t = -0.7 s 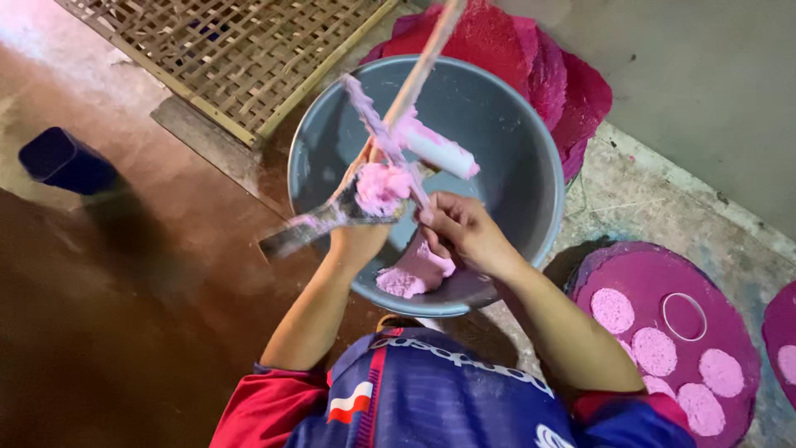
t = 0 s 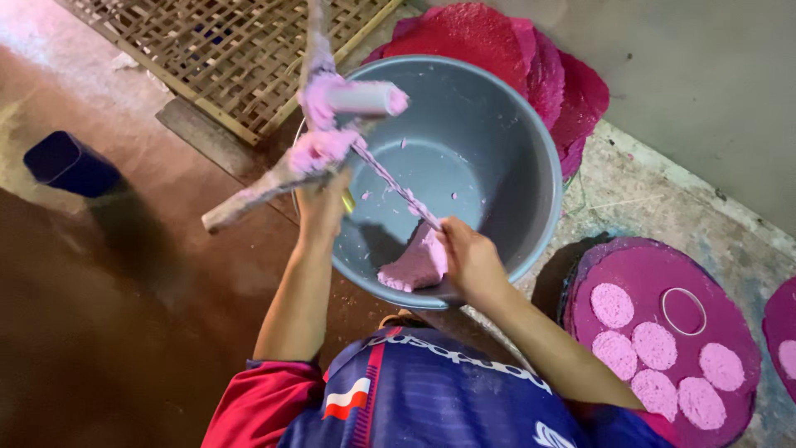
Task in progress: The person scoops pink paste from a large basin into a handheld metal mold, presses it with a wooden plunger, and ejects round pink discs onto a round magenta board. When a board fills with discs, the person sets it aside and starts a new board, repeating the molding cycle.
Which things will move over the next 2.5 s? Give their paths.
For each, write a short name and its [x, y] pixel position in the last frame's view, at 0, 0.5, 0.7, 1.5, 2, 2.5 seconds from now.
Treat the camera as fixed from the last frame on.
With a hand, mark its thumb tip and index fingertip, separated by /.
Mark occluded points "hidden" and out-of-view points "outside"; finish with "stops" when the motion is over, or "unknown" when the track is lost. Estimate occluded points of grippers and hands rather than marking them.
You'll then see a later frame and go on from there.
metal mold press with wooden lever and plunger: [321, 152] [331, 150] [333, 145] [359, 150] [375, 151] [401, 196]
paste-coated scraping stick: [398, 187] [414, 194] [414, 154] [402, 179] [420, 190] [433, 203]
left hand: [348, 165]/[342, 155] [362, 155]/[356, 148] [364, 153]/[361, 142] [374, 154]/[353, 125] [379, 151]/[373, 123] [405, 203]/[393, 146]
right hand: [440, 231]/[442, 224] [448, 229]/[434, 246] [456, 205]/[450, 209] [437, 225]/[425, 183] [438, 220]/[430, 188] [454, 221]/[452, 209]

